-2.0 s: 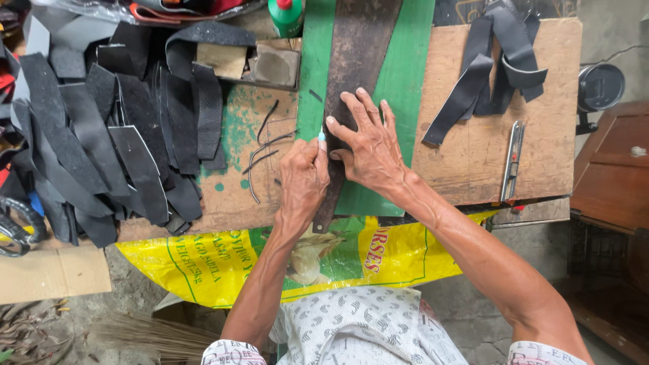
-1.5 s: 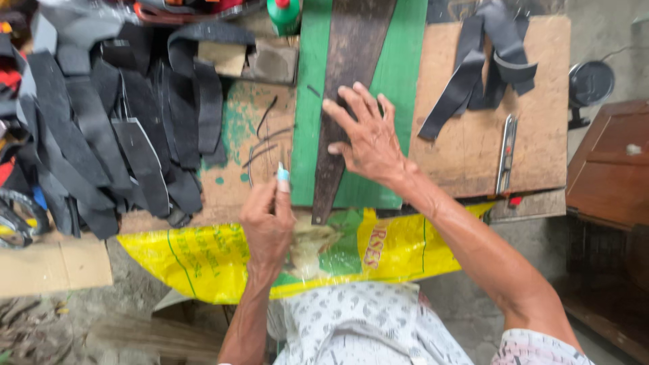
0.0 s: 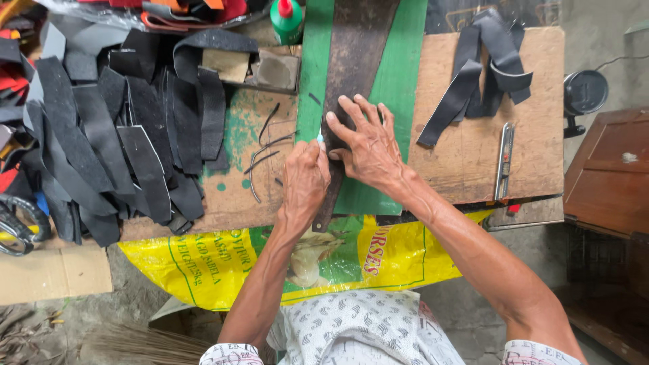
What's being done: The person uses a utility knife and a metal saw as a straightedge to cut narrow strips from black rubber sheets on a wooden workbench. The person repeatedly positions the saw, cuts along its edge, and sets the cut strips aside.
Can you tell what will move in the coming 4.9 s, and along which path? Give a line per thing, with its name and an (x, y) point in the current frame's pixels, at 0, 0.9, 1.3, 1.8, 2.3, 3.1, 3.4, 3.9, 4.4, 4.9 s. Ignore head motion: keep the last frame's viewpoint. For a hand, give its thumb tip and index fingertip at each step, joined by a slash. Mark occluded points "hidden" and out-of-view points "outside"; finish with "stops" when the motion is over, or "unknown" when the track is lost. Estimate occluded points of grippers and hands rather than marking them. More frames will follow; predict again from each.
light blue utility knife: (320, 141) (306, 222) (195, 202) (265, 208) (151, 203) (184, 193) (205, 178) (280, 207) (240, 191) (218, 186)
rusty hand saw blade: (350, 81) (347, 79) (295, 89) (333, 80) (344, 86) (344, 86) (344, 86) (344, 86) (325, 81) (308, 83)
black rubber strip: hidden hidden (325, 145) (422, 134) (421, 105) (424, 118) stops
black rubber strip with a white edge: (146, 173) (146, 173) (146, 173) (146, 173) (146, 173) (187, 144) (188, 145) (354, 158) (354, 158) (353, 151)
left hand: (320, 145)/(320, 146) (321, 218)/(311, 211) (218, 191)/(203, 186) (284, 204)/(276, 201) (175, 191)/(153, 195) (210, 180)/(182, 183) (209, 178)/(199, 180) (296, 197)/(290, 197) (259, 179)/(257, 173) (238, 169)/(239, 165)
right hand: (339, 154)/(331, 111) (345, 131)/(341, 83) (334, 121)/(345, 83) (434, 98)/(450, 63) (429, 119)/(432, 97) (377, 159)/(376, 139) (379, 162)/(380, 140) (388, 168)/(388, 149) (357, 208)/(357, 175) (356, 146)/(372, 115)

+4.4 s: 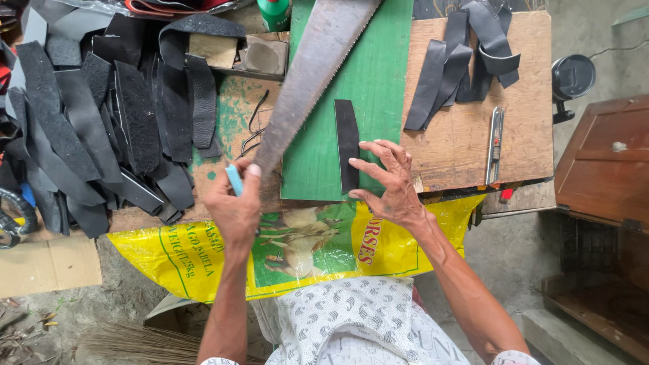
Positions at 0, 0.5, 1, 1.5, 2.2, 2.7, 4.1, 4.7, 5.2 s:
light blue utility knife: (234, 179) (212, 172) (241, 184) (128, 143) (180, 142) (232, 166) (206, 159) (199, 169) (230, 175)
rusty hand saw blade: (316, 66) (300, 64) (313, 44) (310, 50) (310, 50) (310, 50) (302, 49) (293, 63) (319, 61)
black rubber strip: (425, 84) (425, 84) (425, 84) (409, 34) (422, 45) stops
black rubber strip with a white edge: (347, 146) (346, 137) (414, 92) (442, 44) (434, 67) stops
tapered black rubber strip: hidden hidden hidden hidden hidden hidden (322, 149) (284, 136) (284, 136)
smooth black rubber strip: hidden hidden hidden hidden (194, 115) (263, 141) (340, 136) (345, 126) (344, 131)
left hand: (253, 167)/(250, 161) (231, 155)/(232, 152) (253, 178)/(255, 179) (152, 141)/(119, 138) (208, 143)/(182, 149) (255, 154)/(255, 150) (233, 146)/(231, 143) (230, 155)/(229, 152) (259, 167)/(257, 157)
right hand: (352, 196)/(351, 162) (349, 133)/(364, 103) (413, 94)/(427, 74) (429, 75)/(464, 38) (391, 104)/(404, 74) (321, 146)/(318, 136) (333, 148)/(347, 130) (329, 203)/(329, 172) (354, 165)/(358, 119)

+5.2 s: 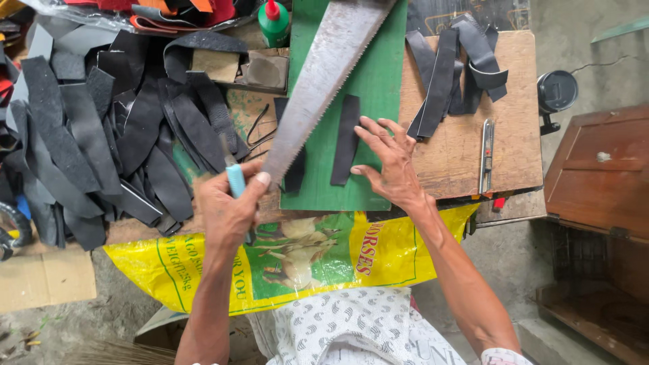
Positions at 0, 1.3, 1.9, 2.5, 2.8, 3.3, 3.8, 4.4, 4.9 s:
light blue utility knife: (236, 182) (301, 229) (302, 228) (303, 229) (302, 229) (302, 229) (270, 233) (265, 128) (261, 105)
rusty hand saw blade: (324, 73) (348, 101) (349, 99) (348, 100) (349, 100) (348, 100) (350, 84) stops
left hand: (265, 174)/(263, 165) (319, 221)/(318, 215) (319, 219)/(319, 214) (321, 218)/(320, 215) (319, 219)/(320, 215) (319, 218)/(320, 215) (287, 224)/(285, 215) (264, 105)/(274, 123) (258, 101)/(256, 103)
right hand: (355, 172)/(360, 128) (341, 138)/(342, 109) (340, 137)/(342, 108) (340, 137)/(341, 108) (341, 137)/(340, 109) (330, 171)/(339, 109) (330, 173)/(336, 109) (326, 169)/(333, 105) (326, 169)/(333, 106)

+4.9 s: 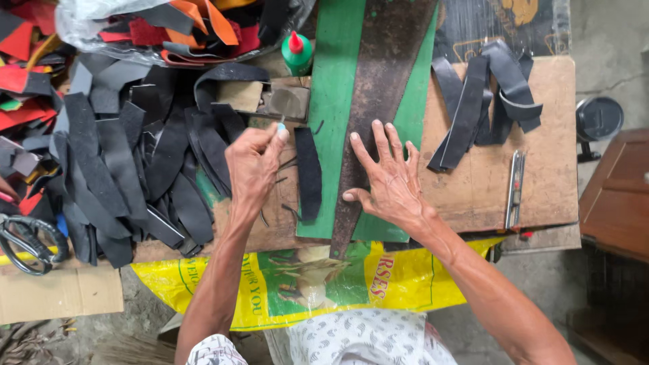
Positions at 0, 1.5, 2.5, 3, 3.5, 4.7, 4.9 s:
light blue utility knife: (281, 132) (286, 135) (343, 140) (344, 143) stops
left hand: (279, 129)/(276, 129) (284, 129)/(285, 140) (342, 145)/(344, 136) (343, 149)/(344, 151) (343, 158)/(341, 162) (341, 150)/(343, 147) (343, 149)/(343, 143)
right hand: (345, 195)/(354, 133) (343, 193)/(352, 132) (351, 190)/(351, 131) stops

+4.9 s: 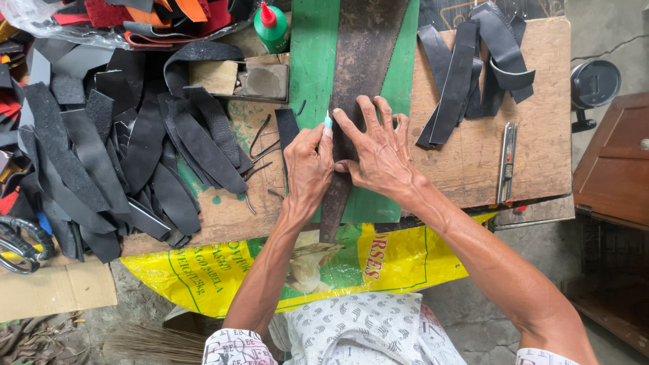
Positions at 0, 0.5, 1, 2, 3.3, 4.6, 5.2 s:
light blue utility knife: (328, 125) (329, 129) (325, 175) (327, 120) (319, 140) (319, 211) (318, 209)
left hand: (328, 128)/(328, 122) (328, 137)/(328, 138) (325, 180)/(328, 175) (327, 125)/(328, 125) (323, 146)/(318, 143) (319, 218)/(322, 208) (319, 217)/(320, 206)
right hand: (342, 168)/(337, 111) (343, 166)/(337, 111) (342, 168)/(337, 111) (342, 165)/(336, 109) (340, 165)/(334, 112) (336, 187)/(334, 129) (335, 188)/(334, 130)

